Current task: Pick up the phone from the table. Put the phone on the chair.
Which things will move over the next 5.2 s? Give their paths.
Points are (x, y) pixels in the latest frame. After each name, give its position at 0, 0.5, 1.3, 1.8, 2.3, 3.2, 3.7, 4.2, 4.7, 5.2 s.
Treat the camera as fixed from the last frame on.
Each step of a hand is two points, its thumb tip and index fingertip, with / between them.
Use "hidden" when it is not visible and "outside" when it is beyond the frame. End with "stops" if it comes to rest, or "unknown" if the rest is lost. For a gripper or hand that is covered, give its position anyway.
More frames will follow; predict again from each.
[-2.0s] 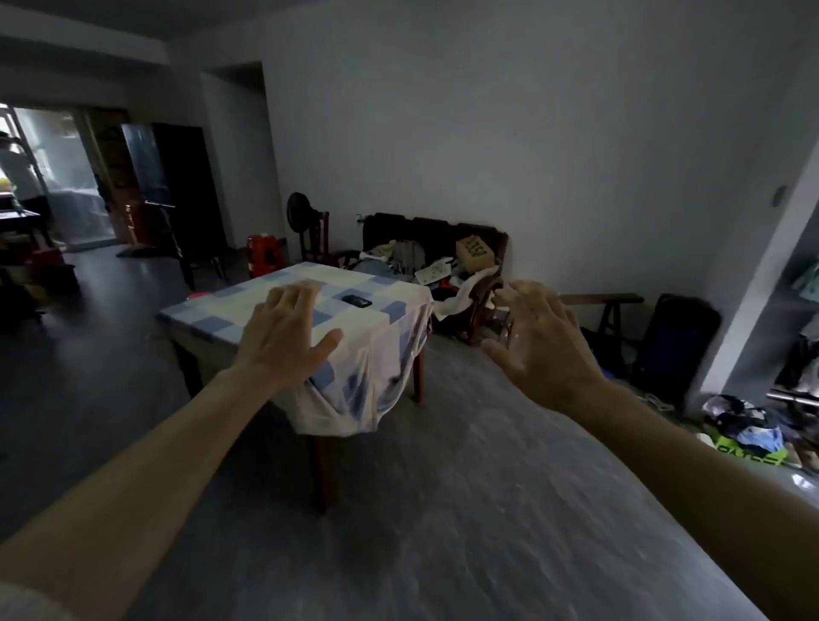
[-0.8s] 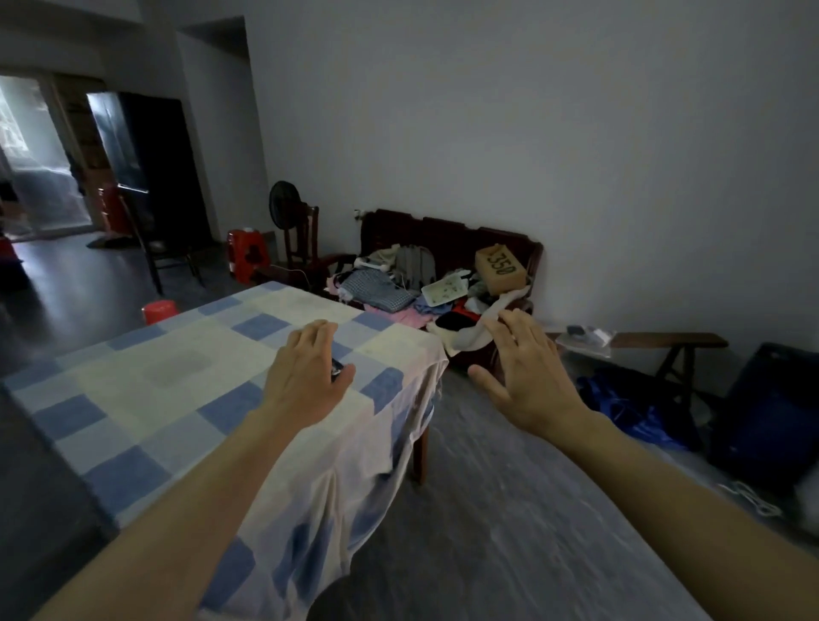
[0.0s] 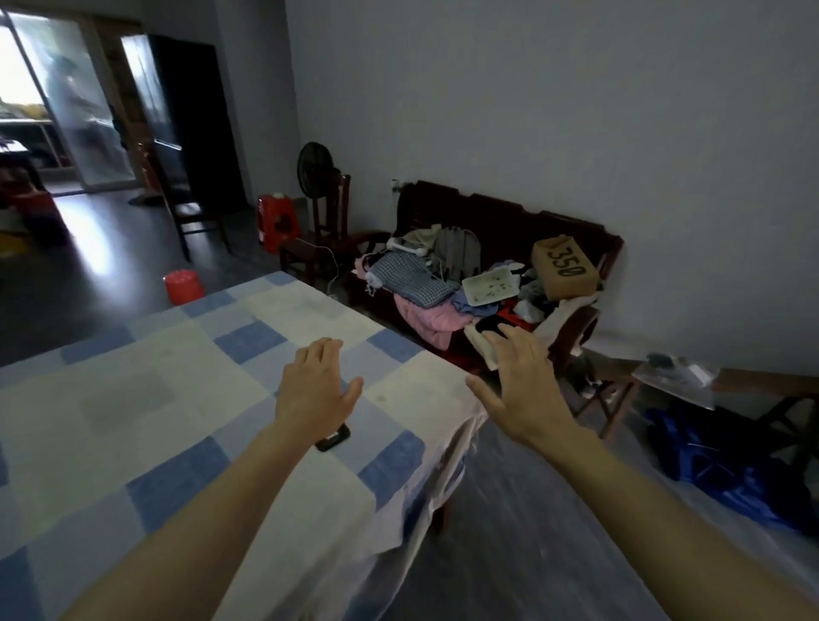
black smartphone: (330, 435) (330, 435) (330, 435) (319, 418) (318, 421) (376, 314) (450, 264) (488, 240) (468, 219) (428, 204)
left hand: (359, 376)/(337, 344) (350, 332)/(328, 316) (313, 366)/(287, 368) (334, 398)/(305, 408) (341, 410)/(306, 414) (387, 324)/(365, 308) (464, 274)/(440, 254) (501, 250)/(479, 232) (481, 226)/(460, 214) (440, 209)/(422, 197)
right hand: (468, 375)/(490, 330) (418, 321)/(425, 294) (358, 335)/(360, 318) (356, 376)/(351, 361) (368, 402)/(355, 379) (422, 321)/(428, 300) (499, 276)/(502, 258) (536, 248)/(539, 236) (500, 223)/(500, 210) (447, 206)/(446, 195)

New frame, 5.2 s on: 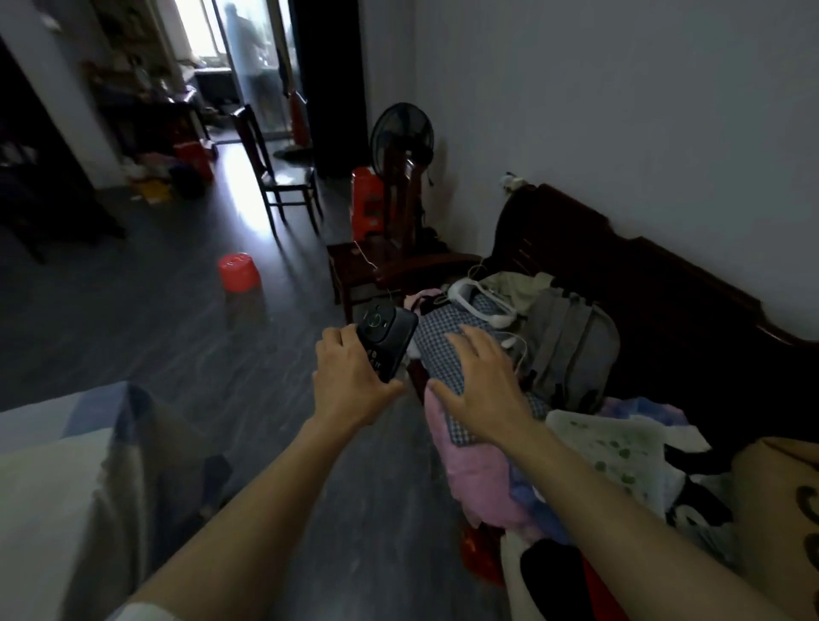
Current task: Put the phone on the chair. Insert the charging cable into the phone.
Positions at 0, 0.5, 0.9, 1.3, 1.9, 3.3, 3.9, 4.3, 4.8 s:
black smartphone: (381, 351) (351, 239) (312, 193) (310, 174) (302, 154) (351, 170) (362, 206) (364, 216) (364, 223)
left hand: (403, 383)/(363, 332) (368, 268)/(336, 240) (331, 218)/(306, 199) (323, 198)/(304, 182) (313, 173)/(299, 163) (347, 185)/(357, 179) (356, 220)/(368, 214) (358, 225)/(370, 225) (372, 228)/(374, 227)
right hand: (430, 378)/(452, 330) (384, 262)/(394, 237) (345, 209)/(356, 192) (333, 186)/(343, 173) (321, 172)/(330, 162) (360, 182)/(372, 187) (364, 212)/(367, 215) (364, 231)/(365, 230) (371, 236)/(372, 236)

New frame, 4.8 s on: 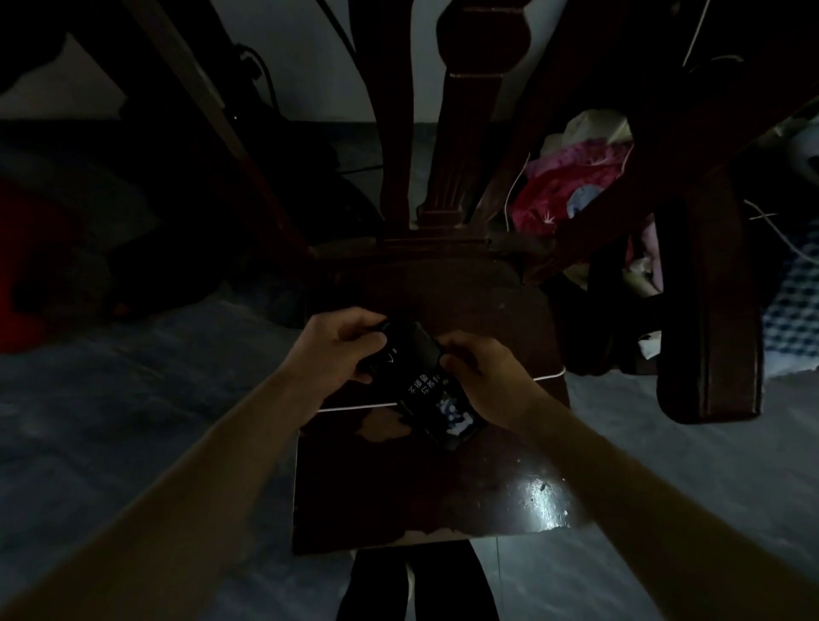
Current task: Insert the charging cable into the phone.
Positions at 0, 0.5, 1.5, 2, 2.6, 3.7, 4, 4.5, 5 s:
black smartphone: (422, 384) (416, 368) (413, 365) (420, 384) stops
white charging cable: (377, 406) (377, 406) (377, 406) (377, 406) (301, 444) (410, 459) (557, 462) (610, 471) (594, 423)
left hand: (381, 337)/(394, 325) (366, 359)/(372, 346) (368, 371)/(367, 343) (374, 395)/(374, 366) (311, 407)/(317, 383) (358, 399)/(362, 406) (444, 405)/(449, 399) (491, 400)/(492, 400) (486, 391)/(480, 375)
right hand: (441, 357)/(429, 349) (429, 404)/(431, 337) (432, 392)/(423, 334) (438, 416)/(430, 352) (357, 436)/(360, 390) (452, 407)/(459, 404) (540, 407)/(540, 405) (496, 413)/(488, 389) (515, 391)/(511, 386)

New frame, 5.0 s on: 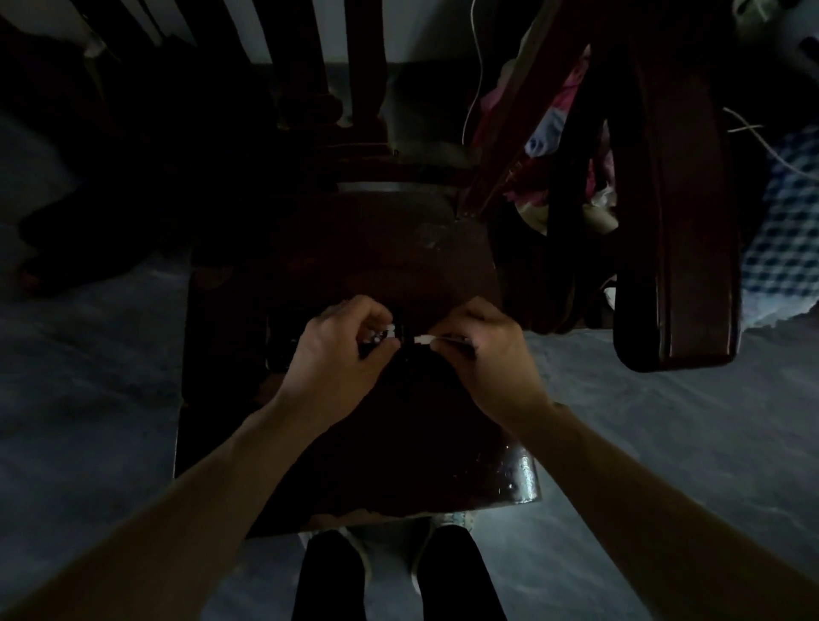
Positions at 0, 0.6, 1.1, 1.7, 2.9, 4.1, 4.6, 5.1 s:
white charging cable: (450, 339) (436, 342) (429, 339) (429, 336) (420, 340) (421, 338) (419, 337) (429, 338)
left hand: (398, 340)/(391, 321) (382, 377)/(387, 297) (385, 376)/(388, 301) (385, 374)/(387, 300) (386, 377)/(389, 304) (363, 379)/(362, 307) (368, 374)/(365, 302) (374, 363)/(348, 294)
right hand: (437, 341)/(431, 335) (429, 345)/(426, 338) (423, 340)/(420, 340) (423, 336)/(419, 337) (418, 340)/(414, 335) (422, 336)/(419, 333) (417, 333)/(418, 334) (408, 336)/(415, 306)

